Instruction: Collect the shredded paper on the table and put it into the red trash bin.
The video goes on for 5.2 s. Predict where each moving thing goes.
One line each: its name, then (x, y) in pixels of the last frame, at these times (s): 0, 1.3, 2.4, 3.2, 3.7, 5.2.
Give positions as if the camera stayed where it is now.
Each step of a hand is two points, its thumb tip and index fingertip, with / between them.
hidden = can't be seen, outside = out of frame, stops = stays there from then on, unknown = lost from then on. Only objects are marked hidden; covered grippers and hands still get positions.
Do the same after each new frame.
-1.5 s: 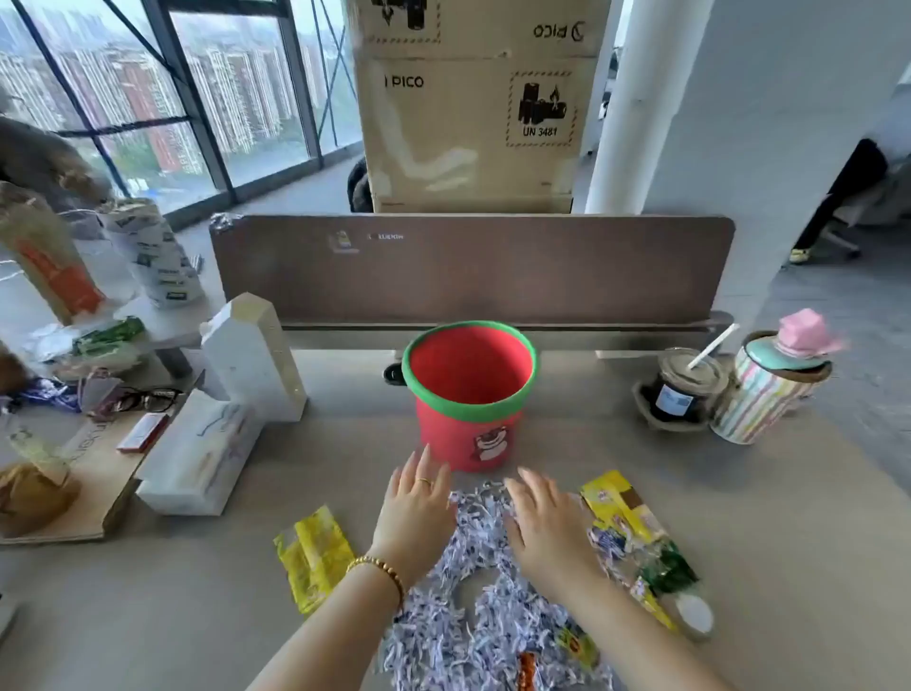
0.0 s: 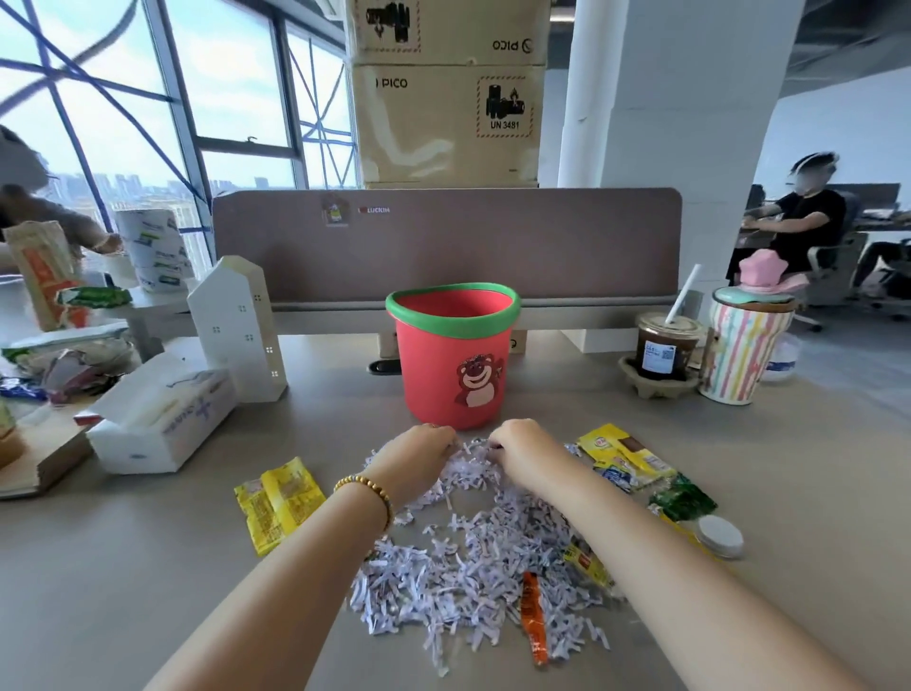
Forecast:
shredded white paper: (477, 549) (478, 533) (478, 533) (483, 498) (496, 505) (500, 528)
left hand: (447, 441)/(445, 450) (464, 283)/(459, 290) (387, 444)/(392, 443) (402, 523)/(389, 518) (396, 465)/(378, 495) (417, 270)/(413, 278)
right hand: (500, 454)/(491, 457) (476, 300)/(484, 307) (443, 442)/(434, 423) (426, 551)/(441, 529) (432, 463)/(450, 506) (443, 248)/(450, 281)

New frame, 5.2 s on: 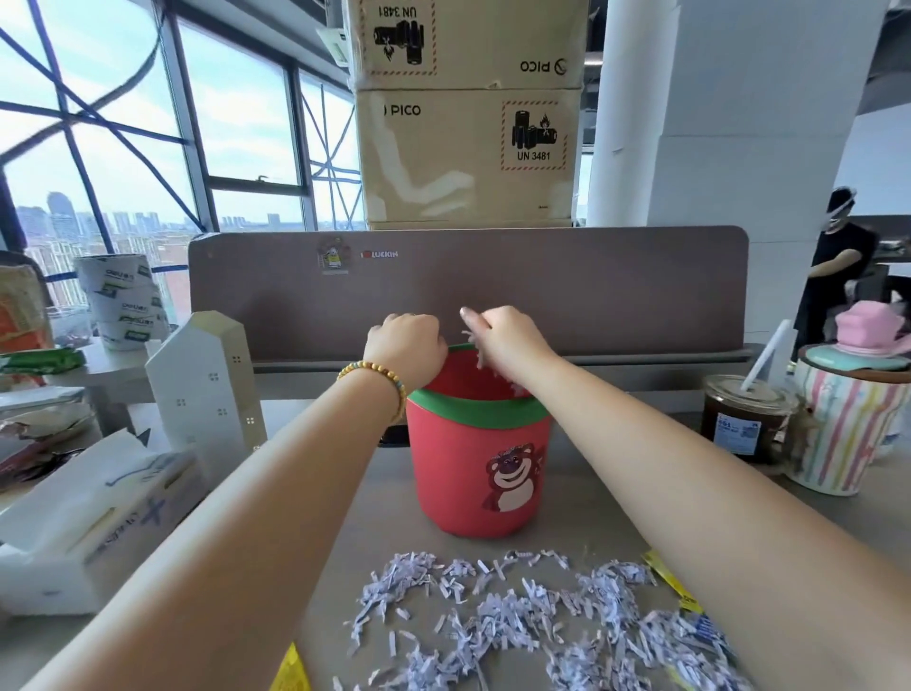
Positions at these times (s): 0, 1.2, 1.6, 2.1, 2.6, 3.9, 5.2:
shredded white paper: (534, 627) (534, 627) (532, 632) (537, 637) (550, 654) (605, 651) (605, 651)
left hand: (432, 331)/(428, 339) (465, 685)/(431, 583) (463, 645)/(432, 572) (445, 649)/(437, 623) (441, 619)/(426, 601) (476, 318)/(463, 337) (328, 622)/(304, 563)
right hand: (466, 304)/(476, 347) (491, 627)/(498, 551) (483, 654)/(485, 588) (514, 652)/(483, 590) (525, 641)/(509, 622) (508, 291)/(524, 309) (413, 633)/(423, 550)

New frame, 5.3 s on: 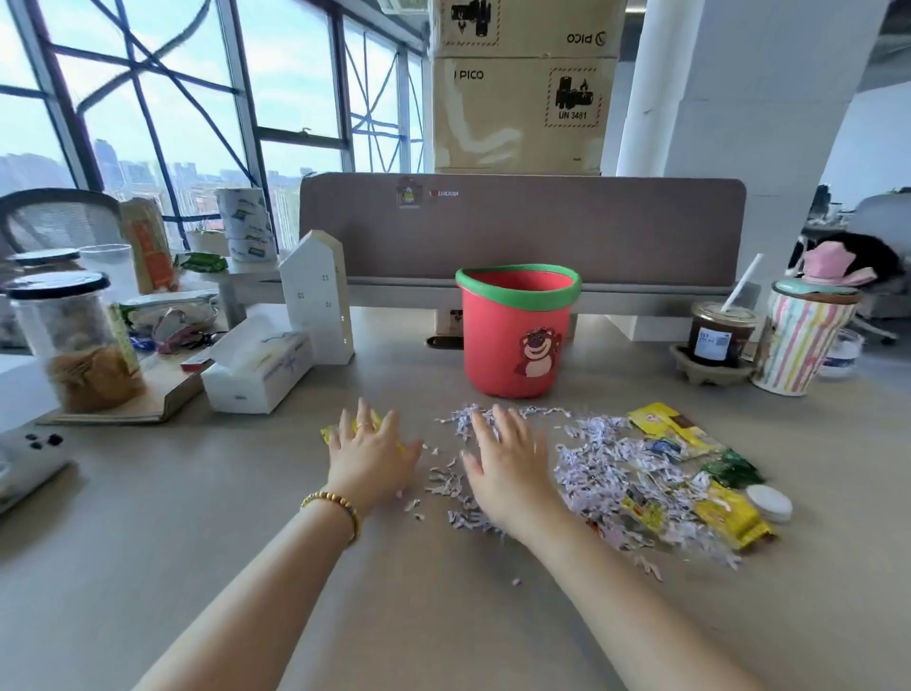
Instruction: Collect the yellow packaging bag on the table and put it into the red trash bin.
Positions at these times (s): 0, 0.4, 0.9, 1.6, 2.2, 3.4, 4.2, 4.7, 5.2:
shredded white paper: (591, 477) (591, 477) (598, 480) (607, 472) (610, 473) (610, 473) (610, 473) (607, 462) (609, 463)
flat yellow packaging bag: (346, 427) (400, 454) (434, 461) (443, 436) (503, 212) hidden hidden hidden hidden
crumpled yellow snack bag: (733, 514) (733, 514) (733, 514) (733, 514) (733, 514) (733, 514) (733, 514) (733, 514) (715, 507)
left hand: (420, 438)/(396, 410) (464, 490)/(431, 438) (470, 494)/(458, 467) (441, 450)/(454, 435) (489, 215)/(495, 211) (505, 249)/(489, 271) (637, 505)/(638, 464) (676, 541)/(668, 499) (671, 535)/(652, 508)
right hand: (467, 447)/(476, 406) (482, 468)/(485, 437) (475, 479)/(482, 463) (517, 469)/(507, 458) (551, 292)/(558, 311) (525, 267)/(527, 285) (692, 447)/(681, 431) (743, 483)/(733, 454) (719, 498)/(728, 498)

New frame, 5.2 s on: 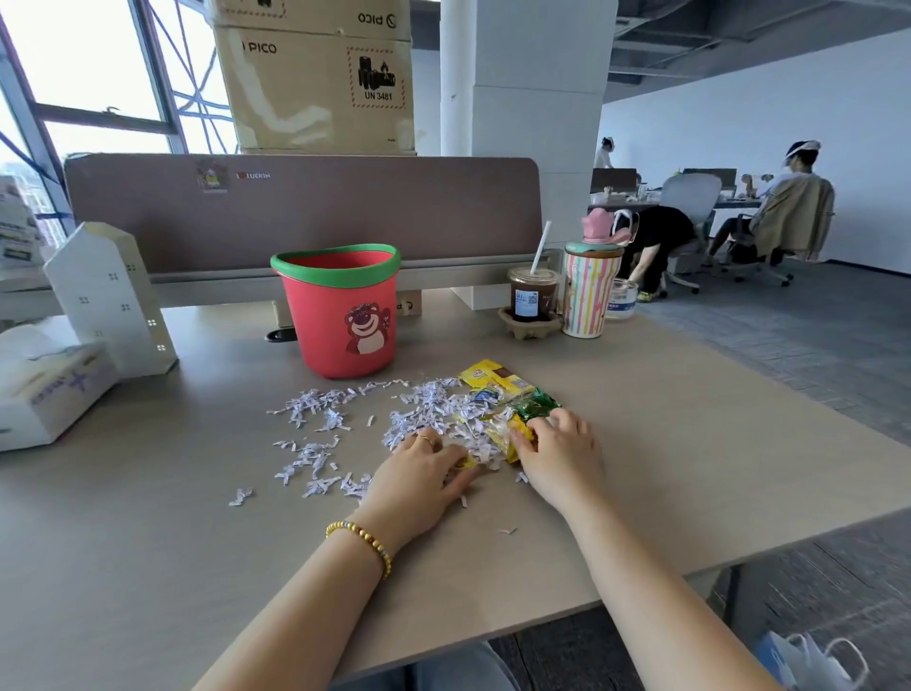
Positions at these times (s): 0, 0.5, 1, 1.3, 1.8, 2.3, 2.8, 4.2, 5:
crumpled yellow snack bag: (518, 436) (507, 434) (492, 434) (490, 415) (426, 329) (386, 221) (369, 213) hidden hidden
clear plastic wrapper: hidden (464, 423) (456, 411) (435, 374) (382, 285) (344, 182) (348, 265) hidden hidden
left hand: (476, 466)/(467, 448) (457, 444)/(439, 460) (443, 424)/(424, 443) (426, 395)/(407, 418) (368, 301)/(357, 322) (333, 180)/(325, 214) (355, 251)/(328, 275) (382, 273)/(387, 280) (503, 409)/(496, 382)
right hand: (517, 427)/(530, 427) (501, 437)/(530, 424) (510, 422)/(519, 425) (507, 404)/(512, 410) (448, 322)/(455, 347) (406, 222)/(409, 237) (394, 216)/(394, 228) (450, 288)/(447, 298) (519, 390)/(518, 370)

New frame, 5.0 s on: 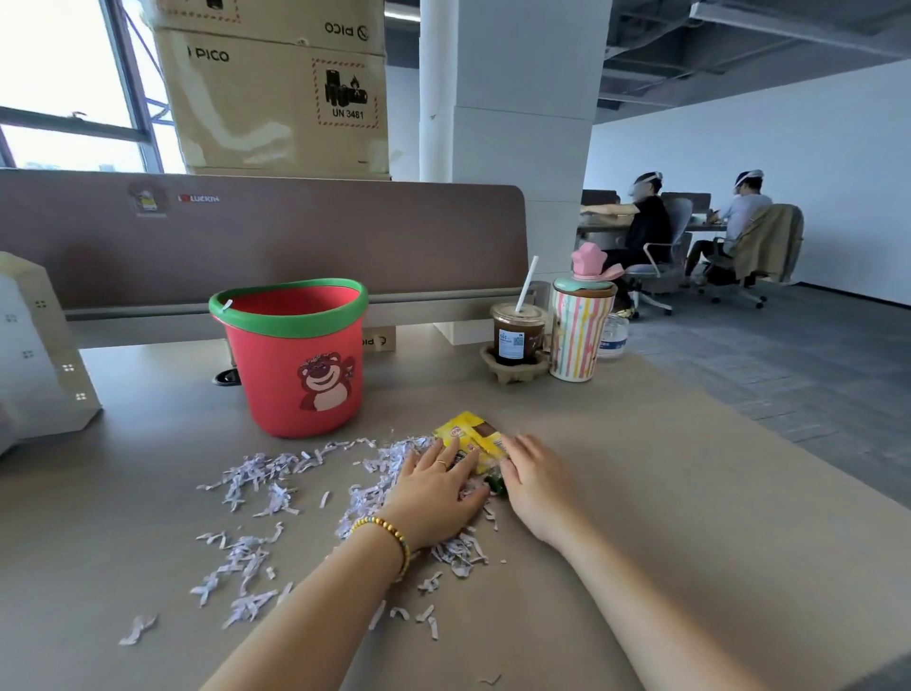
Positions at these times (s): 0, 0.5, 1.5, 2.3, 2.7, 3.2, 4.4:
shredded white paper: (377, 499) (358, 494) (350, 504) (371, 523) stops
yellow and brown packaging bag: (473, 436) (453, 444) (454, 448) (361, 321) (325, 231) (329, 266) hidden
green wrapper: (497, 483) (486, 474) (490, 465) (402, 344) (355, 241) (350, 259) hidden
clear and blue wrapper: hidden hidden hidden (320, 297) (278, 212) hidden hidden
left hand: (485, 483)/(477, 445) (450, 477)/(435, 452) (426, 468)/(426, 463) (308, 305)/(305, 312) (262, 220)/(266, 236) (318, 295)/(307, 304) (255, 293)/(276, 291)
right hand: (503, 456)/(502, 429) (467, 468)/(472, 439) (480, 466)/(484, 465) (392, 341)/(399, 352) (353, 242)/(361, 247) (354, 264)/(361, 259) (325, 300)/(322, 291)

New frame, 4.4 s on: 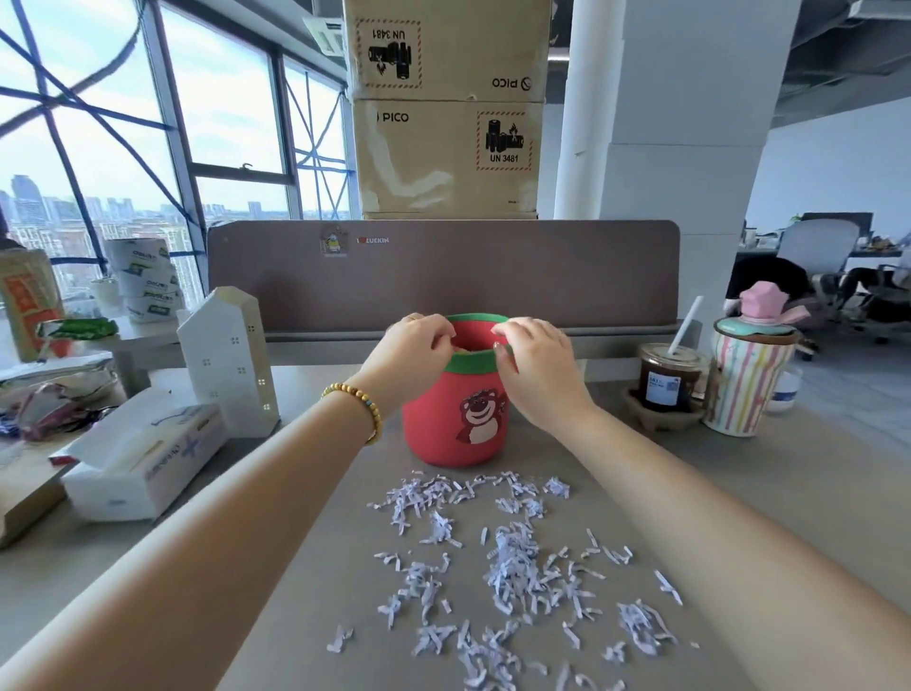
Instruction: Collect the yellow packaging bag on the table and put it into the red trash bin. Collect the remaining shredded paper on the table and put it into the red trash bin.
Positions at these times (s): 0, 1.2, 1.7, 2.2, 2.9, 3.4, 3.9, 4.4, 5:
shredded white paper: (512, 570) (499, 534) (490, 524) (497, 529) (487, 538) (469, 516) (494, 536) (488, 538) (484, 534)
left hand: (440, 332)/(453, 330) (558, 656)/(513, 573) (568, 578)/(530, 520) (406, 568)/(372, 537) (473, 671)/(431, 547) (470, 543)/(434, 487) (450, 472)/(429, 459) (451, 498)/(464, 472) (439, 487)/(434, 464)
right hand: (501, 341)/(494, 331) outside/(645, 582) (595, 555)/(620, 502) (590, 554)/(612, 523) (521, 664)/(540, 544) (488, 535)/(508, 478) (512, 466)/(518, 472) (487, 484)/(471, 472) (507, 483)/(490, 470)

